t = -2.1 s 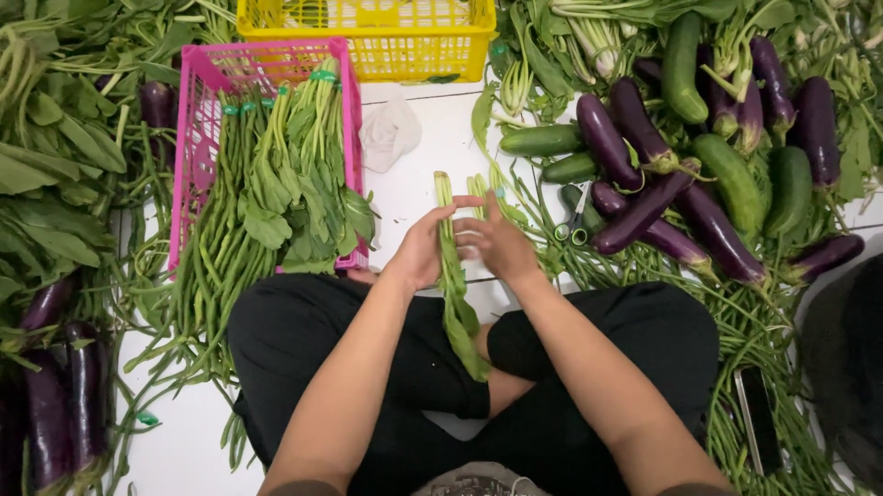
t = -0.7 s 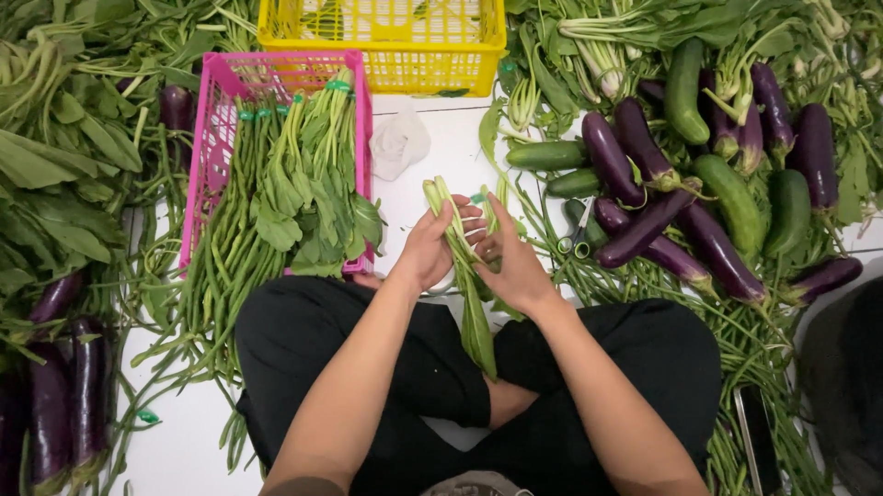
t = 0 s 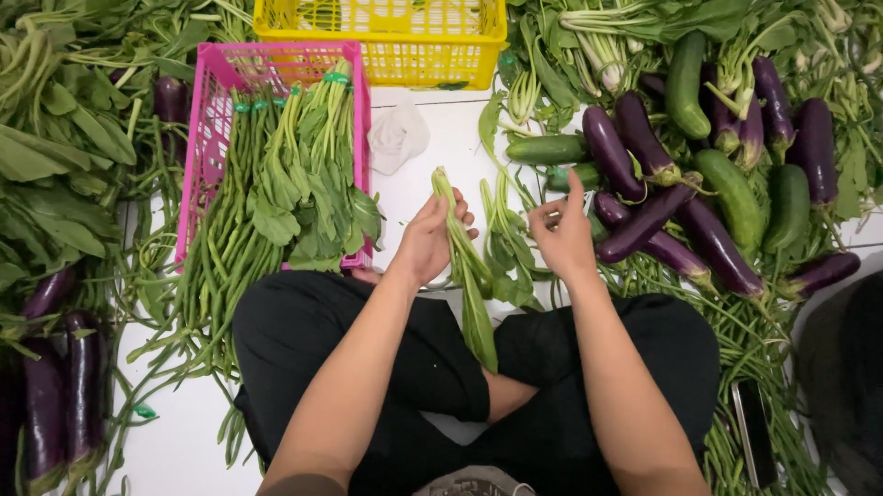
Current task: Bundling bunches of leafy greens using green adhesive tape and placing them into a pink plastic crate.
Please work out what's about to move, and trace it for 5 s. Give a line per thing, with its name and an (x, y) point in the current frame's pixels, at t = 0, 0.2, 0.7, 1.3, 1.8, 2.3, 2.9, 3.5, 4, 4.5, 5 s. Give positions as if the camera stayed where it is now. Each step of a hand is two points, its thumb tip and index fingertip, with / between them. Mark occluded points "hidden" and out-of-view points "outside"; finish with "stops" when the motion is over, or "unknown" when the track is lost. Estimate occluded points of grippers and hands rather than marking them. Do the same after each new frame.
leafy green stalk: (508, 237) (508, 237) (508, 228) (508, 209) (489, 220) (538, 189) (494, 219) (480, 222) (480, 221) (492, 208) hidden
strip of green tape: (506, 189) (512, 189) (525, 189) (536, 166) (521, 176) (580, 159) (544, 173) (507, 188) (501, 190) (520, 192) (516, 193)
left hand: (445, 194)/(458, 197) (440, 191)/(458, 194) (443, 192)/(457, 199) (439, 191)/(457, 200) (440, 193)/(455, 199) (441, 189)/(464, 196) (441, 192)/(463, 189) (441, 189)/(456, 177) (447, 195)/(469, 181) stops
right hand: (538, 217)/(573, 176) (526, 220)/(556, 175) (518, 222)/(534, 181) (518, 217)/(550, 165) (474, 232)/(528, 170) (533, 198)/(605, 149) (501, 229)/(513, 176) (493, 243)/(500, 181) (481, 233)/(505, 184) (496, 223)/(525, 182) (481, 236)/(494, 191)

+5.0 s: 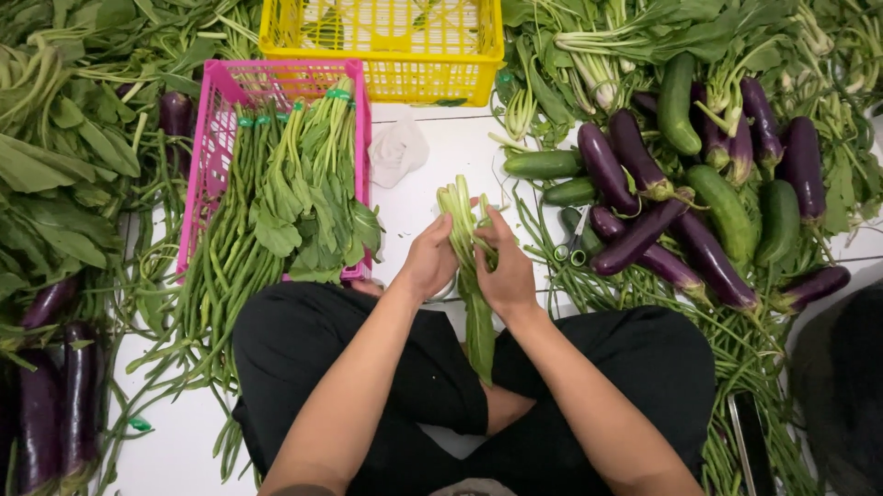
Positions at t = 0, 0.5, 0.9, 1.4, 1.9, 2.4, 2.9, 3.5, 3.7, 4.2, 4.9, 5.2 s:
bunch of leafy greens: (470, 273) (469, 275) (465, 276) (471, 280) (475, 284) (470, 281) (477, 283) (460, 276) (451, 275) (457, 280) (466, 269) (466, 271)
strip of green tape: (514, 208) (509, 209) (506, 209) (525, 208) (577, 180) (566, 188) (562, 184) (519, 196) (516, 211) (508, 214) (487, 217) (496, 212)
left hand: (448, 208)/(468, 194) (451, 209)/(474, 201) (443, 209)/(467, 212) (453, 211)/(482, 211) (465, 221)/(487, 229) (455, 218)/(477, 222) (463, 220)/(490, 225) (428, 202)/(451, 200) (412, 199)/(438, 196) (433, 216)/(460, 210) (444, 218)/(454, 198) (457, 218)/(462, 215)
right hand: (479, 250)/(492, 206) (474, 247)/(484, 202) (476, 242)/(509, 198) (517, 223)/(525, 205) (559, 208)/(596, 168) (542, 213)/(579, 171) (532, 226)/(561, 180) (506, 223)/(533, 188) (498, 245)/(518, 205) (502, 248)/(508, 215) (487, 259)/(492, 213) (493, 264)/(506, 204)

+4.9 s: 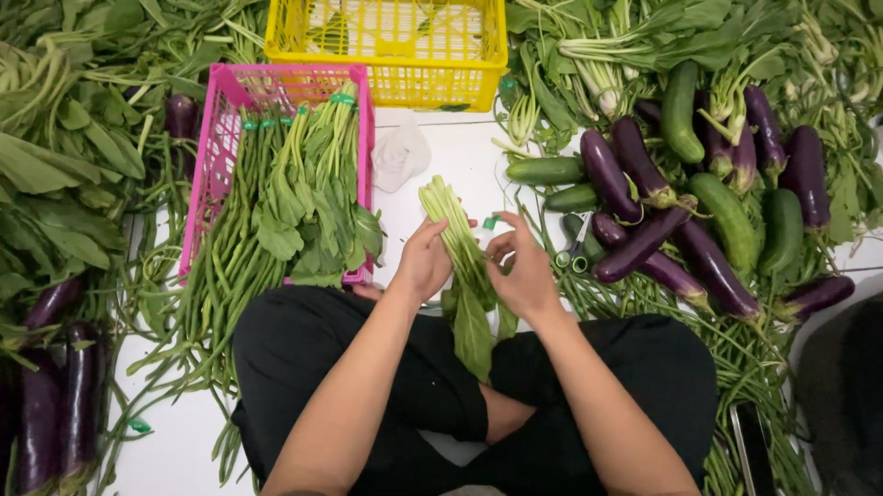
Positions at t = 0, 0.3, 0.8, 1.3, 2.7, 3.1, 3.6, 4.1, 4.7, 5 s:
bunch of leafy greens: (468, 273) (468, 275) (481, 287) (485, 287) (480, 288) (478, 287) (477, 285) (481, 288) stops
strip of green tape: (490, 222) (498, 217) (516, 206) (522, 206) (480, 215) (482, 224) (483, 223) (483, 232) (475, 240) (476, 241)
left hand: (447, 222)/(456, 203) (460, 223)/(465, 220) (483, 248)/(493, 227) (484, 241)/(492, 226) (473, 241)/(493, 224) (460, 229)/(492, 217) (456, 217)/(494, 224) (451, 217)/(490, 231) (450, 223)/(493, 217) (453, 221)/(494, 214)
right hand: (489, 263)/(494, 218) (495, 269)/(508, 209) (496, 232)/(524, 201) (495, 230)/(536, 201) (483, 241)/(494, 213) (485, 248)/(491, 220) (493, 234)/(497, 219) (507, 227)/(502, 226) (501, 234)/(503, 223) (498, 228)/(495, 224)

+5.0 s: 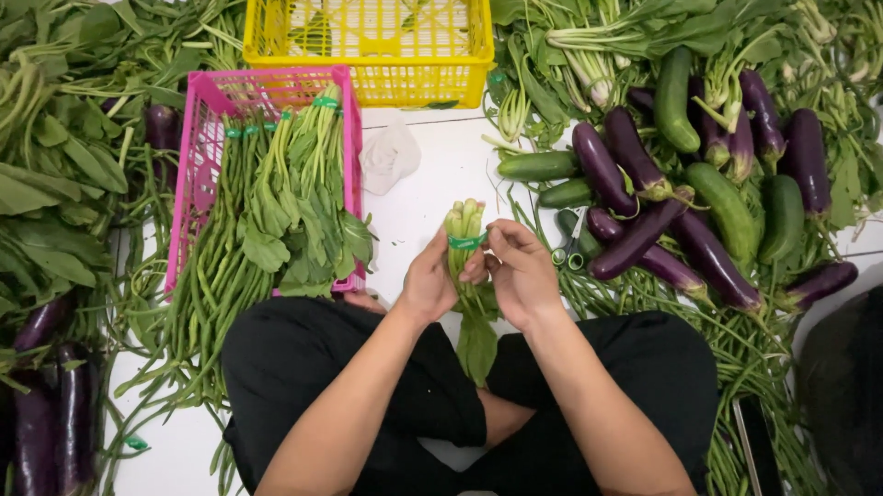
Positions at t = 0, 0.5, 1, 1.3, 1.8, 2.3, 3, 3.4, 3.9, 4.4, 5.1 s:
bunch of leafy greens: (473, 292) (473, 296) (474, 305) (478, 312) (476, 288) (476, 281) (496, 244) (504, 238) (503, 241) (501, 217) (305, 187)
strip of green tape: (465, 241) (463, 254) (465, 277) (466, 281) (462, 234) (458, 217) (501, 171) (518, 161) (510, 163) (514, 118) (299, 91)
left hand: (441, 221)/(483, 212) (449, 228)/(475, 221) (458, 248)/(494, 238) (462, 252)/(491, 276) (451, 221)/(489, 217) (435, 212)/(474, 205) (488, 236)/(498, 246) (469, 224)/(479, 239) (496, 235)/(501, 252) (475, 332)/(497, 270) (412, 308)/(423, 262)
right hand: (487, 227)/(484, 223) (476, 236)/(475, 231) (482, 265)/(483, 244) (480, 288)/(480, 230) (491, 228)/(489, 226) (463, 272)/(466, 278) (494, 239)/(487, 233) (503, 223)/(496, 228) (497, 226)/(488, 225) (477, 184)/(474, 193) (259, 129)/(288, 138)

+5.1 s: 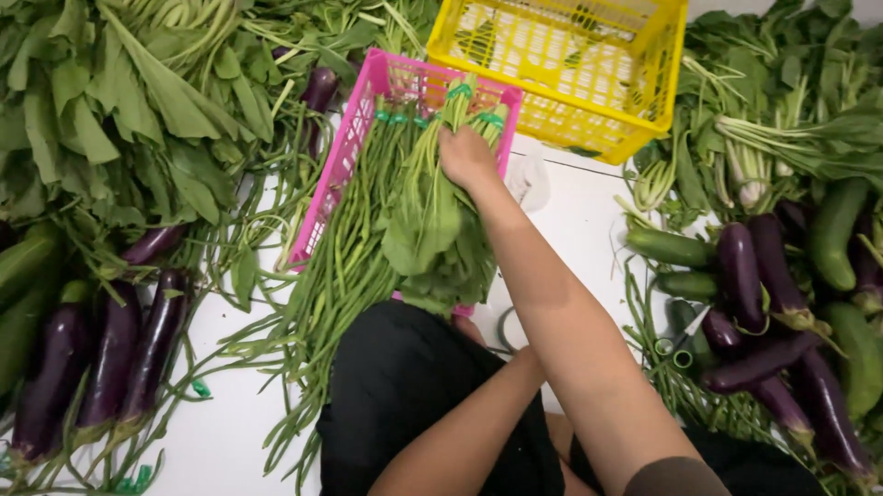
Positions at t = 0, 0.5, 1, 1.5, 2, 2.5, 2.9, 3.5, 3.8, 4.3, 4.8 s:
strip of green tape: (459, 92) (457, 99) (454, 107) (473, 123) stops
left hand: (524, 350)/(542, 305) (464, 345)/(477, 316) (581, 324)/(581, 310) (611, 336)/(613, 332) (603, 337)/(613, 334) (607, 337)/(614, 337) (608, 340)/(615, 338) (606, 337)/(613, 337) (608, 344)/(612, 343) (608, 356)/(610, 349) (632, 341)/(635, 342)
right hand: (440, 129)/(453, 142) (442, 131)/(435, 86) (442, 139)/(444, 136) (641, 295)/(637, 286) (609, 358)/(607, 351) (615, 353)/(609, 346) (617, 352)/(611, 346) (617, 352)/(611, 346) (624, 345)/(619, 337) (760, 242)/(751, 235) (750, 196)/(769, 183)

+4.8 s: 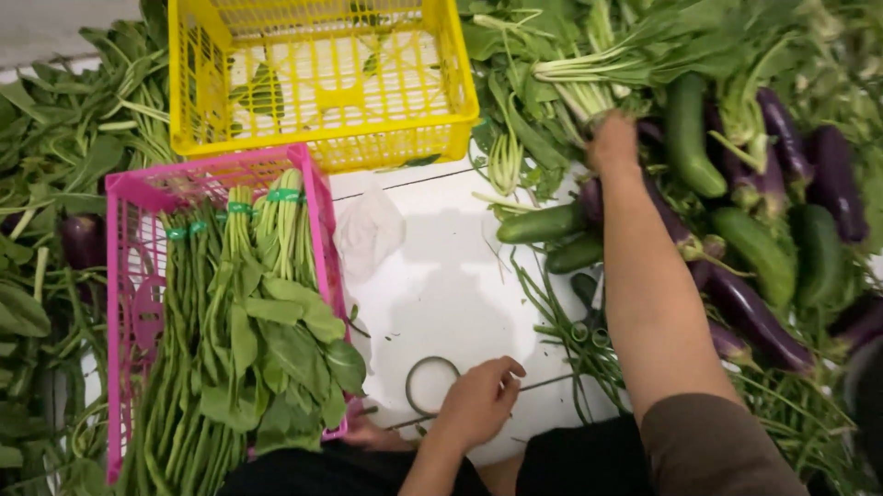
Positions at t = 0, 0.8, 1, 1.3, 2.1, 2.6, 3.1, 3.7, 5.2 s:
bunch of leafy greens with pale stems: (584, 94) (664, 65) (677, 49) (726, 139) (779, 13) (526, 245) (609, 220) (445, 263) (543, 298)
left hand: (511, 386)/(519, 379) (506, 383)/(513, 378) (508, 385)/(515, 379) (512, 387)/(520, 382) (506, 392)/(516, 381) (506, 379)/(511, 366) (504, 382)/(509, 370) (467, 345)/(454, 313) (488, 374)/(481, 333)
right hand: (597, 142)/(607, 123) (688, 50)/(701, 44) outside outside outside (554, 338)/(549, 316) (580, 371)/(570, 341) (514, 411)/(503, 341) (506, 399)/(504, 387)

